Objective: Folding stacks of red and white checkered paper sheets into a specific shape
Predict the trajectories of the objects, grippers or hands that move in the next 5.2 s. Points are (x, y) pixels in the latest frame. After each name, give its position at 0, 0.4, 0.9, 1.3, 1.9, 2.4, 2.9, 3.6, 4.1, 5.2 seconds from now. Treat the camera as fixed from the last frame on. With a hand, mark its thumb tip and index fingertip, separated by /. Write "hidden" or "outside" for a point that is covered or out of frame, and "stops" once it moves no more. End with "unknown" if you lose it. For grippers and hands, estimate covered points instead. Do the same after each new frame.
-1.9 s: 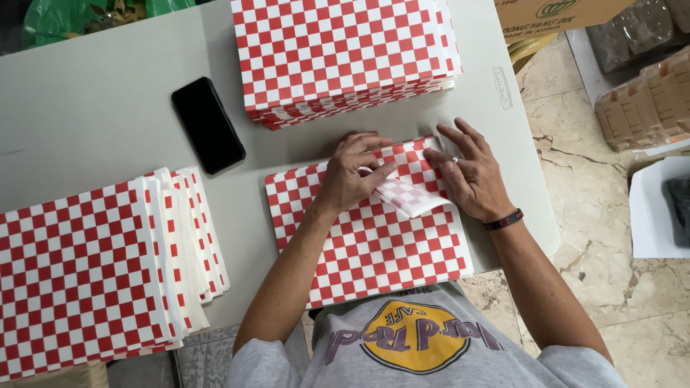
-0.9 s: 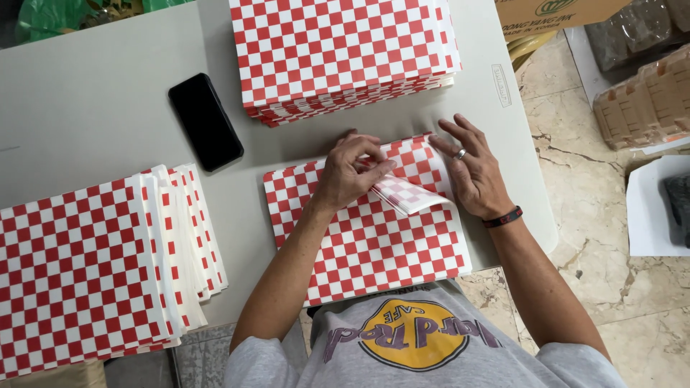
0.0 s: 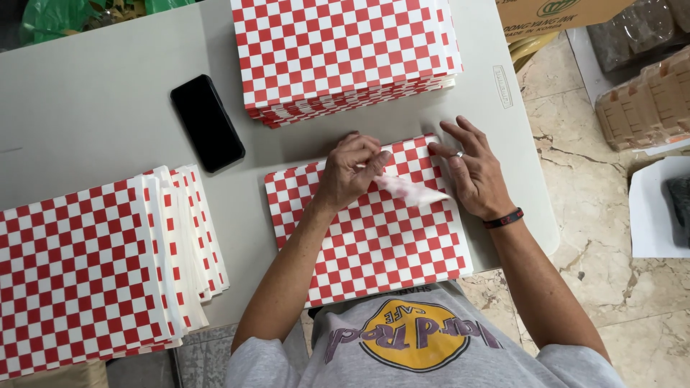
left hand: (391, 158)/(379, 175) (394, 164)/(376, 173) (396, 164)/(377, 174) (390, 156)/(378, 173) (395, 163)/(376, 173) (393, 161)/(379, 159) (295, 170)/(289, 148) (234, 150)/(241, 140) (377, 166)/(390, 151) (392, 157)/(380, 177)
right hand: (455, 158)/(431, 146) (454, 160)/(428, 141) (446, 162)/(425, 149) (457, 157)/(432, 141) (446, 166)/(423, 147) (422, 190)/(438, 165) (435, 174)/(435, 171) (435, 173)/(435, 174) (439, 180)/(425, 168) (453, 166)/(432, 152)

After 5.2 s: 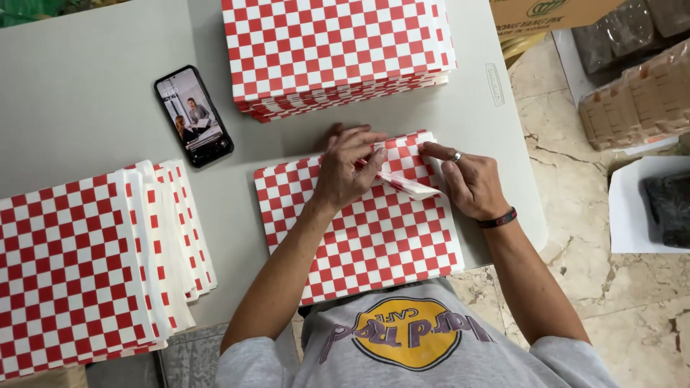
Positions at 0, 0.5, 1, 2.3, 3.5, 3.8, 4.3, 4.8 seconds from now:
left hand: (387, 153)/(374, 172) (385, 152)/(376, 164) (390, 152)/(372, 171) (384, 148)/(370, 167) (390, 156)/(373, 170) (382, 150)/(375, 160) (388, 157)/(383, 159) (391, 157)/(378, 145)
right hand: (448, 162)/(426, 147) (468, 154)/(447, 130) (451, 157)/(431, 135) (461, 154)/(437, 128) (448, 163)/(425, 134) (455, 157)/(438, 133) (447, 162)/(426, 142) (466, 161)/(442, 130)

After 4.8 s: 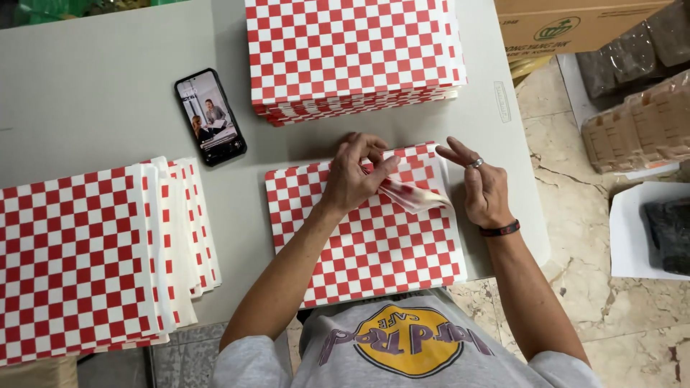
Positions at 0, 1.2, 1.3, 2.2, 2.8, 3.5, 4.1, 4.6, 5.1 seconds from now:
left hand: (399, 162)/(387, 151) (400, 163)/(381, 176) (400, 161)/(381, 173) (399, 161)/(384, 159) (397, 163)/(383, 169) (398, 162)/(380, 175) stops
right hand: (473, 170)/(450, 139) (455, 173)/(433, 143) (467, 174)/(443, 143) (471, 172)/(448, 139) (469, 174)/(445, 141) (455, 172)/(433, 146) (478, 165)/(451, 135) (458, 169)/(437, 143) (470, 166)/(447, 138)

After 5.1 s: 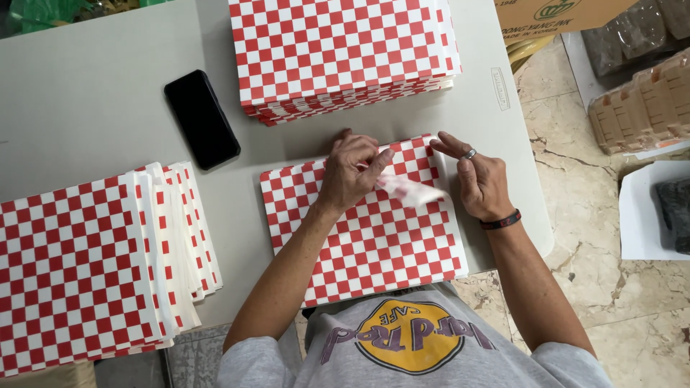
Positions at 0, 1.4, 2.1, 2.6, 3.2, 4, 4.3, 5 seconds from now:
left hand: (393, 155)/(375, 173) (393, 158)/(373, 172) (395, 159)/(377, 172) (390, 154)/(375, 174) (392, 156)/(379, 152) (393, 163)/(377, 168) (393, 165)/(388, 145) (395, 167)/(396, 154)
right hand: (465, 160)/(441, 132) (452, 165)/(424, 138) (449, 166)/(427, 137) (459, 161)/(439, 131) (469, 160)/(443, 127) (451, 164)/(431, 135) (432, 159)/(435, 146) (427, 160)/(437, 167)

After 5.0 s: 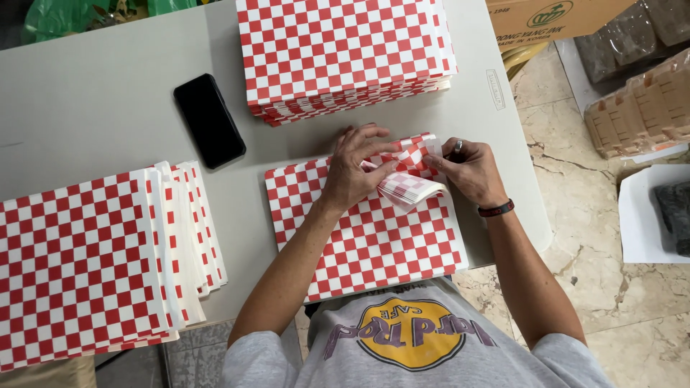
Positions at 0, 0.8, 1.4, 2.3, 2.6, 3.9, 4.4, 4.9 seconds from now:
red and white checkered paper sheets: (365, 218) (365, 221) (369, 223) (386, 214) (383, 213) (368, 220) (371, 229) (381, 237)
left hand: (396, 164)/(397, 151) (388, 155)/(386, 144) (227, 109)/(188, 84) (320, 369)/(317, 374) (336, 376)/(333, 382) (395, 169)/(402, 149) (377, 160)/(384, 176) (396, 166)/(395, 160)
right hand: (427, 158)/(436, 164) (422, 177)/(433, 186) (430, 179)/(440, 186) (436, 174)/(447, 178) (433, 176)/(462, 185) (439, 172)/(436, 168) (461, 156)/(445, 142) (291, 258)/(260, 240)

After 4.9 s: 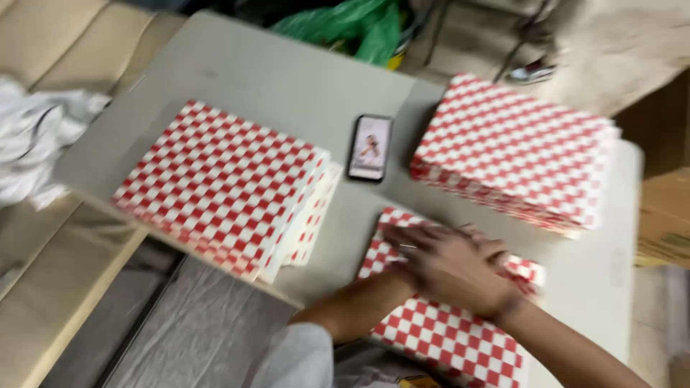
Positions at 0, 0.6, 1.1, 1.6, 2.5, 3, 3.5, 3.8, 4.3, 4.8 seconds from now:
red and white checkered paper sheets: (453, 307) (460, 294) (457, 296) (459, 297) (455, 291) (454, 299) (454, 287) (457, 287) (458, 286) (454, 290)
left hand: (505, 259)/(506, 254) (518, 244)/(496, 267) (515, 263)/(483, 269) (511, 256)/(489, 272) (512, 245)/(481, 263) (513, 262)/(530, 253) (512, 243)/(500, 268) (517, 253)/(501, 267) (515, 257)/(513, 245) (515, 262)/(499, 260)
right hand: (394, 267)/(381, 238) (299, 260)/(285, 200) (608, 298)/(624, 266) (588, 298)/(580, 270) (555, 284)/(541, 291) (540, 297)/(539, 276) (584, 304)/(568, 268) (566, 289)/(554, 261) (589, 296)/(576, 259) (556, 290)/(538, 272)

